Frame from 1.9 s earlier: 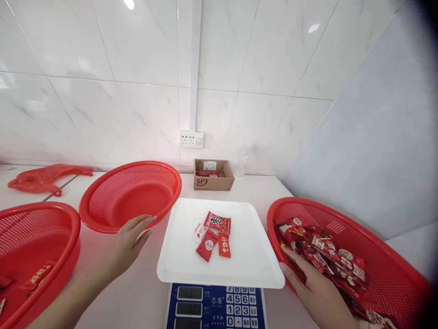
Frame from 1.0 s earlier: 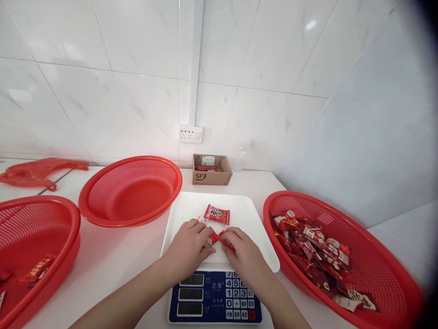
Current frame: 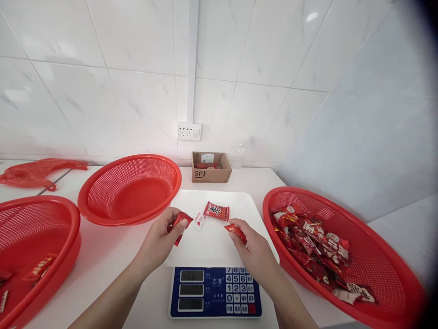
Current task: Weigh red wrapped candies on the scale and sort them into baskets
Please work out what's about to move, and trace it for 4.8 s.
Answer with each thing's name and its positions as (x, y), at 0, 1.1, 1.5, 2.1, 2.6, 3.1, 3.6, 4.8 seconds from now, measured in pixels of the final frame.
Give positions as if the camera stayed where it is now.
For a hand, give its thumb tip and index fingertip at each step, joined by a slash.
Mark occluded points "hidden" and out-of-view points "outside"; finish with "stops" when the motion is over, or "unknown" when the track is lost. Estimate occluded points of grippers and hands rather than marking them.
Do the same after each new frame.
red candy with round white logo: (181, 225) (217, 273) (216, 263) (216, 238) (216, 238) (216, 238) (216, 238) (205, 229)
orange-red candy with yellow lettering: (235, 231) hidden hidden (233, 216) (227, 214) (235, 215) (236, 214) (235, 220)
red candy packet with black character: (216, 211) (216, 211) (216, 211) (216, 211) (216, 212) (219, 214) (220, 213) (219, 224)
small white and pink candy: (199, 220) (199, 220) (199, 220) (204, 217) (207, 216) (211, 205) hidden hidden
left hand: (187, 218)/(183, 224) (220, 265)/(200, 283) (222, 266)/(204, 277) (206, 221)/(200, 217) (207, 215)/(208, 216) (219, 208)/(213, 207) (220, 208)/(218, 207) (205, 221)/(208, 233)
right hand: (232, 230)/(227, 222) (226, 253)/(238, 276) (226, 250)/(240, 272) (227, 216)/(226, 207) (226, 218)/(219, 204) (222, 214)/(220, 208) (224, 212)/(223, 207) (235, 216)/(230, 207)

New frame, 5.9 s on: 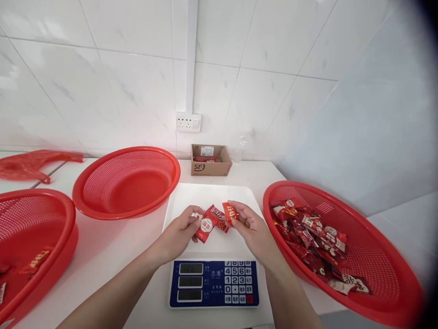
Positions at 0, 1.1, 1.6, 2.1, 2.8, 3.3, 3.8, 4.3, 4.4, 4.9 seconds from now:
red candy with round white logo: (206, 226) (213, 222) (230, 241) stops
orange-red candy with yellow lettering: (231, 213) (226, 218) (238, 207) (229, 213) stops
red candy packet with black character: (219, 218) (219, 218) (219, 218) (219, 218) (219, 218) (224, 219) (197, 209) (157, 184) (146, 180) (155, 196)
left hand: (202, 220)/(206, 218) (209, 217)/(208, 210) (208, 234)/(213, 222) (200, 220)/(208, 207) (164, 189)/(163, 182) (217, 224)/(228, 218) (199, 200)/(202, 205) (166, 184)/(161, 186) (155, 182)/(151, 179) (223, 218)/(222, 210)
right hand: (231, 217)/(226, 203) (220, 225)/(217, 216) (235, 211)/(228, 201) (243, 239)/(239, 223) (279, 235)/(276, 225) stops

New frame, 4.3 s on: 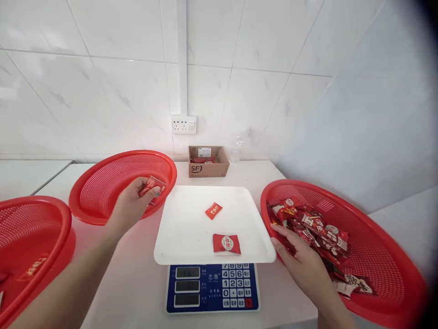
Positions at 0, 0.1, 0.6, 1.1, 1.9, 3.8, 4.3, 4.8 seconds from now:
red candy packet with black character: (153, 187) (142, 184) (152, 200) stops
left hand: (160, 187)/(155, 189) (149, 186)/(146, 183) (218, 220)/(219, 212) (174, 193)/(184, 190) (221, 242)/(232, 236) (145, 220)/(148, 217) (147, 220)/(150, 217) (149, 220)/(151, 217)
right hand: (274, 237)/(271, 226) (274, 237)/(271, 226) (274, 237)/(271, 227) (274, 238)/(270, 227) (273, 237)/(269, 227) (271, 222)/(266, 230) (273, 215)/(274, 211) (269, 210)/(269, 206)

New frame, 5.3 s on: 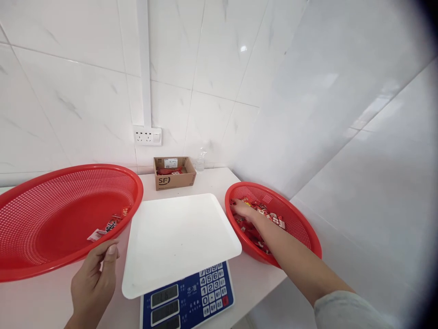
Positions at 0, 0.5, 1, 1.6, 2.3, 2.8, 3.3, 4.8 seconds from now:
red candy packet with cream characters: hidden hidden (220, 205) (185, 245) stops
orange-red candy with yellow lettering: hidden hidden hidden (198, 222) (189, 229) stops
left hand: (113, 250)/(114, 245) (114, 249)/(116, 246) (115, 248)/(117, 245) (114, 249)/(117, 245) (115, 248)/(116, 244) (116, 248)/(117, 243) (116, 247)/(118, 244) (180, 259)/(188, 252)
right hand: (225, 206)/(224, 204) (228, 202)/(227, 201) (218, 199)/(216, 198) (202, 222)/(196, 207) (238, 221)/(232, 219) (245, 233)/(245, 233) (240, 206)/(239, 208) (213, 233)/(202, 222)

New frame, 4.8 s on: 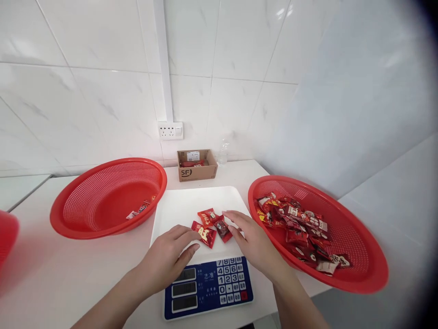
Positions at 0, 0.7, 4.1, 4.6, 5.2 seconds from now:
red candy packet with cream characters: (204, 234) (205, 233) (187, 220) (190, 219) (162, 208)
dark red and brown candy: (223, 228) (205, 210) stops
red plastic basket: (5, 236) (5, 236) (118, 188) stops
left hand: (195, 245)/(204, 240) (220, 245)/(222, 214) (139, 209)/(146, 198) (190, 225)/(192, 219) (151, 190)/(151, 186)
right hand: (231, 225)/(219, 214) (230, 237)/(221, 225) (262, 235)/(260, 226) stops

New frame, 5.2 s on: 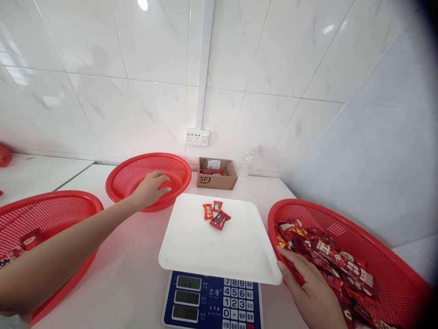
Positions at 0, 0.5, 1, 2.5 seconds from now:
red candy packet with cream characters: (179, 207) (159, 193) stops
orange-red candy with yellow lettering: (207, 211) (208, 211) hidden (151, 192)
left hand: (172, 188)/(172, 185) (211, 211)/(207, 208) (171, 176)/(170, 174) (225, 229)/(230, 226)

